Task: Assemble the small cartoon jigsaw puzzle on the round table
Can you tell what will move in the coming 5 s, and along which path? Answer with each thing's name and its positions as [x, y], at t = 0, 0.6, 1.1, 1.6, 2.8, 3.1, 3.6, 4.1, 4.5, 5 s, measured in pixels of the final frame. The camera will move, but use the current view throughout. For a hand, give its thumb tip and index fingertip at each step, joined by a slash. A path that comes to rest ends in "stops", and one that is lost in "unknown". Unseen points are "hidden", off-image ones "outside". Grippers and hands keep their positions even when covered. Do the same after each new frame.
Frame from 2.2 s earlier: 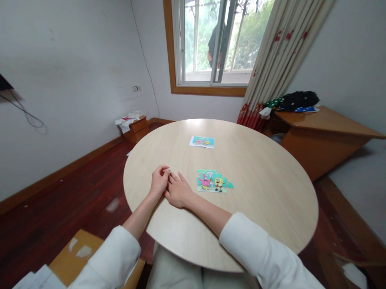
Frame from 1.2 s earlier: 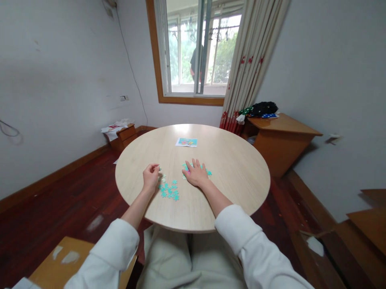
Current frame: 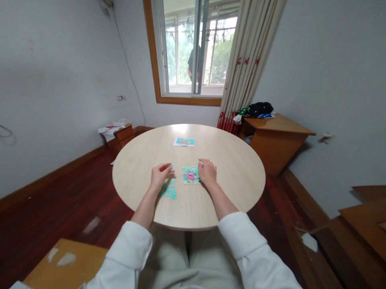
small turquoise jigsaw piece: [171, 166] [173, 167] [184, 167] [182, 168] [184, 172] [183, 172] [183, 172] [184, 172] hidden hidden
left hand: [174, 166]/[171, 164] [175, 168]/[173, 166] [185, 166]/[183, 165] [183, 168]/[181, 165] [182, 173]/[184, 171] [181, 173]/[183, 172] [181, 173]/[182, 172] [181, 173]/[183, 173] [181, 174]/[186, 175] [181, 175]/[187, 177]
right hand: [200, 163]/[199, 160] [193, 167]/[195, 162] [194, 171]/[197, 165] [197, 170]/[199, 164] [196, 172]/[198, 166] stops

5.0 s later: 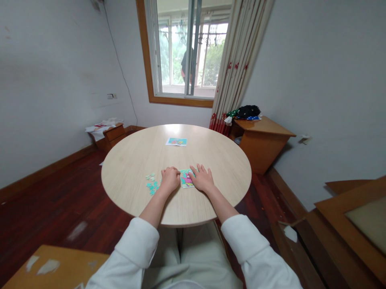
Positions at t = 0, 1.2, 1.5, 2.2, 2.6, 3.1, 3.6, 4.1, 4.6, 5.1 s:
left hand: [177, 175]/[182, 177] [178, 173]/[179, 171] [177, 173]/[180, 173] [177, 173]/[178, 172] [178, 173]/[179, 174] [177, 174]/[179, 171] [177, 173]/[179, 173] [176, 172]/[179, 174] [176, 175]/[180, 178] [163, 168]/[169, 166]

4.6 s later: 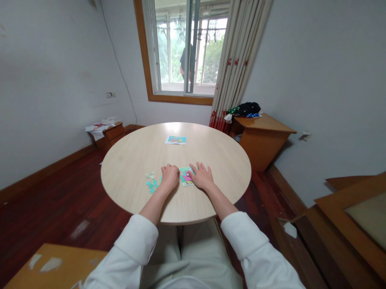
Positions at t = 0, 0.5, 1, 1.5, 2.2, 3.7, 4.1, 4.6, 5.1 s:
small turquoise jigsaw piece: hidden hidden hidden hidden hidden [161, 181] [162, 180] [162, 179] [165, 170]
left hand: [176, 173]/[180, 176] [163, 166]/[169, 164] [145, 166]/[149, 164] [136, 166]/[138, 163] [156, 175]/[158, 177] [164, 182]/[164, 182] [162, 183]/[164, 182] [161, 182]/[165, 182] [168, 171]/[166, 170]
right hand: [189, 171]/[191, 164] [194, 165]/[193, 160] [199, 162]/[196, 159] [199, 162]/[195, 160] stops

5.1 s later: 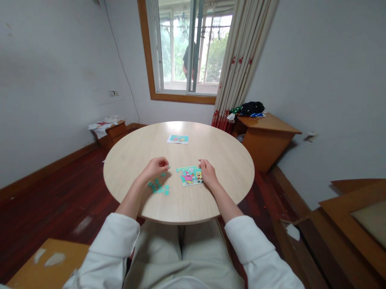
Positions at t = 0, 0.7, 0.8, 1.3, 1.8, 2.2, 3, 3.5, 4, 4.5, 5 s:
small turquoise jigsaw piece: [167, 167] [169, 150] [169, 149] [169, 141] [170, 140] [170, 140] [170, 148] [172, 156] [172, 156] [172, 147] [171, 144]
left hand: [170, 168]/[167, 168] [171, 150]/[168, 145] [170, 148]/[166, 145] [171, 139]/[167, 139] [171, 142]/[171, 136] [171, 140]/[168, 137] [168, 150]/[168, 147] [168, 161]/[171, 154] [168, 161]/[171, 155] [167, 150]/[171, 146] [170, 145]/[169, 142]

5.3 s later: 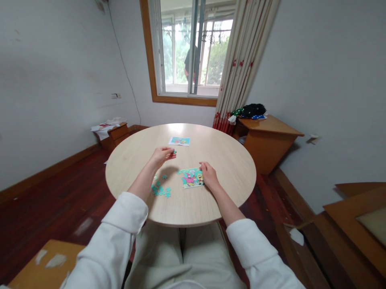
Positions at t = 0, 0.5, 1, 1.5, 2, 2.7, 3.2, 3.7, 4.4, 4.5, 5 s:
small turquoise jigsaw piece: [174, 152] [180, 174] [180, 175] [179, 174] [180, 174] hidden hidden hidden hidden hidden hidden
left hand: [175, 151]/[173, 151] [182, 174]/[179, 174] [181, 175]/[178, 175] [180, 174]/[177, 176] [180, 174]/[177, 175] [161, 160]/[158, 164] [139, 158]/[139, 163] stops
right hand: [203, 164]/[198, 164] [201, 164]/[196, 164] [199, 165]/[195, 165] [199, 165]/[195, 165] [187, 172]/[185, 173] [184, 176]/[181, 176] [168, 189]/[165, 186] [163, 178]/[161, 180] [163, 177]/[165, 175] [162, 177]/[165, 174] [164, 173]/[163, 174]

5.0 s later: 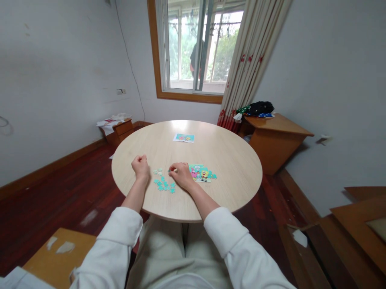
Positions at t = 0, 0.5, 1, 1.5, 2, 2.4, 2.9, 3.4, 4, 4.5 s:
small turquoise and white jigsaw piece: [173, 170] [203, 156] [207, 155] [206, 164] [208, 165] [207, 160] [213, 171] [209, 166] stops
right hand: [170, 171]/[169, 172] [204, 155]/[203, 154] [207, 155]/[206, 153] [204, 162]/[206, 162] [206, 164]/[207, 163] [207, 160]/[206, 158] [213, 172]/[213, 169] [208, 165]/[210, 164] stops

